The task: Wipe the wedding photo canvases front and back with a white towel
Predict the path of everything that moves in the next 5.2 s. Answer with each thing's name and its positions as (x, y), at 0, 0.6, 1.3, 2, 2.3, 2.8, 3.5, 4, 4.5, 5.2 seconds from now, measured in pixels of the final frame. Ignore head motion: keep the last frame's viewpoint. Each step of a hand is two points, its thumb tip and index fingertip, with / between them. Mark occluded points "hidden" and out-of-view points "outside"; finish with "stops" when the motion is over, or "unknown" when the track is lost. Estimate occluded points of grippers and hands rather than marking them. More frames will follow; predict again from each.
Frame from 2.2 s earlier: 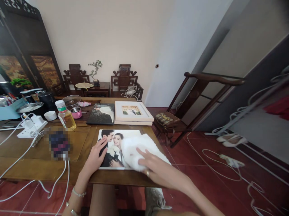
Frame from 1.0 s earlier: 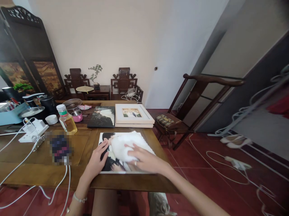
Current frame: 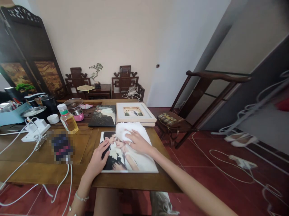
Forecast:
white towel: (132, 134) (139, 152) (131, 155) (129, 133) (140, 138) (137, 142) (142, 164) (140, 136) (143, 152) (145, 169)
right hand: (126, 142)/(124, 142) (142, 167)/(140, 170) (136, 169)/(137, 173) (123, 138)/(125, 141) (137, 146)/(138, 149) (137, 152)/(135, 153) (144, 184)/(142, 185) (136, 144)/(136, 145) (143, 166)/(140, 163) (147, 192)/(142, 192)

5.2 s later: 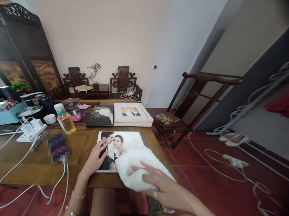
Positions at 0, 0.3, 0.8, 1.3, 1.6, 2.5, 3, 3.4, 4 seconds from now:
white towel: (141, 168) (131, 143) (134, 153) (128, 135) (129, 144) (130, 157) (127, 134) (129, 162) (118, 160)
left hand: (108, 151)/(111, 142) (108, 151)/(111, 142) (108, 150)/(110, 142) (108, 151)/(110, 142) (108, 151)/(111, 142) (108, 150)/(110, 142) (107, 150)/(110, 142) (106, 150)/(110, 142) (99, 143)/(102, 135)
right hand: (142, 191)/(138, 191) (130, 152)/(130, 152) (133, 167)/(132, 169) (124, 141)/(124, 143) (129, 160)/(121, 158) (128, 178)/(123, 175) (122, 145)/(116, 141) (135, 183)/(124, 182) (123, 183)/(114, 184)

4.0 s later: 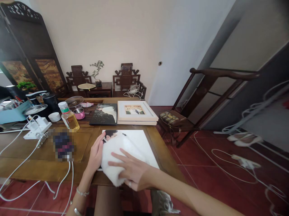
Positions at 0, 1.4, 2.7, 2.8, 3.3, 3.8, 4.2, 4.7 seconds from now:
white towel: (122, 159) (143, 167) (138, 160) (142, 163) (133, 138) (143, 136) (129, 150) (143, 135)
left hand: (102, 141)/(106, 133) (112, 149)/(114, 140) stops
right hand: (127, 182)/(118, 182) (156, 193)/(153, 196) (148, 184)/(141, 185) (155, 186)/(150, 188) (130, 155)/(124, 153) (139, 147)/(135, 146) (128, 168)/(123, 167) (136, 142)/(132, 140)

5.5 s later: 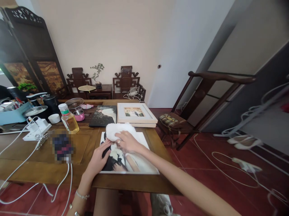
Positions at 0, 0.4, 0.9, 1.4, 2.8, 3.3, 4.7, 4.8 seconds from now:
white towel: (121, 133) (134, 136) (121, 160) (143, 137) (144, 152) (141, 145) (130, 136) (129, 137)
left hand: (111, 151)/(114, 143) (111, 151)/(114, 143) (103, 144)/(106, 137) (109, 150)/(113, 144) (109, 150)/(113, 144) (109, 150)/(113, 144) (110, 150)/(113, 141) (110, 151)/(112, 140)
right hand: (119, 140)/(116, 142) (132, 143)/(127, 142) (127, 183)/(119, 184) (141, 145)/(137, 145) (152, 176)/(149, 179) (139, 162)/(135, 161) (124, 146)/(120, 145) (123, 149)/(118, 147)

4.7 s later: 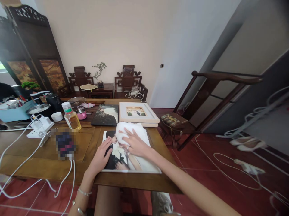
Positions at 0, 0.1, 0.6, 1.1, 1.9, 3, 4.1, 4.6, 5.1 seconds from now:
white towel: (131, 135) (131, 136) (137, 143) (126, 165) (124, 133) (141, 134) (145, 150) (137, 135) (135, 160)
left hand: (112, 149)/(115, 140) (112, 149)/(114, 139) (112, 148)/(114, 140) (107, 144)/(111, 136) (113, 149)/(117, 142) stops
right hand: (125, 145)/(121, 144) (125, 148)/(120, 146) (132, 154)/(130, 153) (128, 190)/(122, 189) (118, 136)/(118, 140) (137, 139)/(137, 141) (142, 165)/(142, 166) (131, 141)/(131, 143) (135, 179)/(136, 181)

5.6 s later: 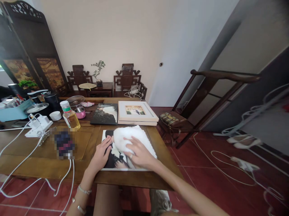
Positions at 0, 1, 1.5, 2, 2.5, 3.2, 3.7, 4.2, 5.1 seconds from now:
white towel: (133, 141) (123, 157) (139, 145) (180, 141) (191, 134) (146, 146) (144, 144) (139, 135) (141, 140)
white wedding portrait canvas with wooden stand: (128, 149) (127, 151) (129, 145) (143, 136) (124, 148) stops
left hand: (111, 146)/(114, 139) (88, 136)/(90, 126) (89, 133)/(93, 119) (119, 146)/(120, 143) (102, 142)/(104, 141) (109, 140)/(109, 140) (109, 145)/(104, 139) (110, 149)/(109, 140) (108, 149)/(108, 140)
right hand: (125, 152)/(124, 152) (123, 185)/(121, 177) (139, 165)/(139, 168) (161, 134)/(166, 126) (193, 137)/(200, 130) (154, 158)/(145, 162) (151, 160)/(138, 157) (141, 147)/(132, 144) (138, 151)/(135, 151)

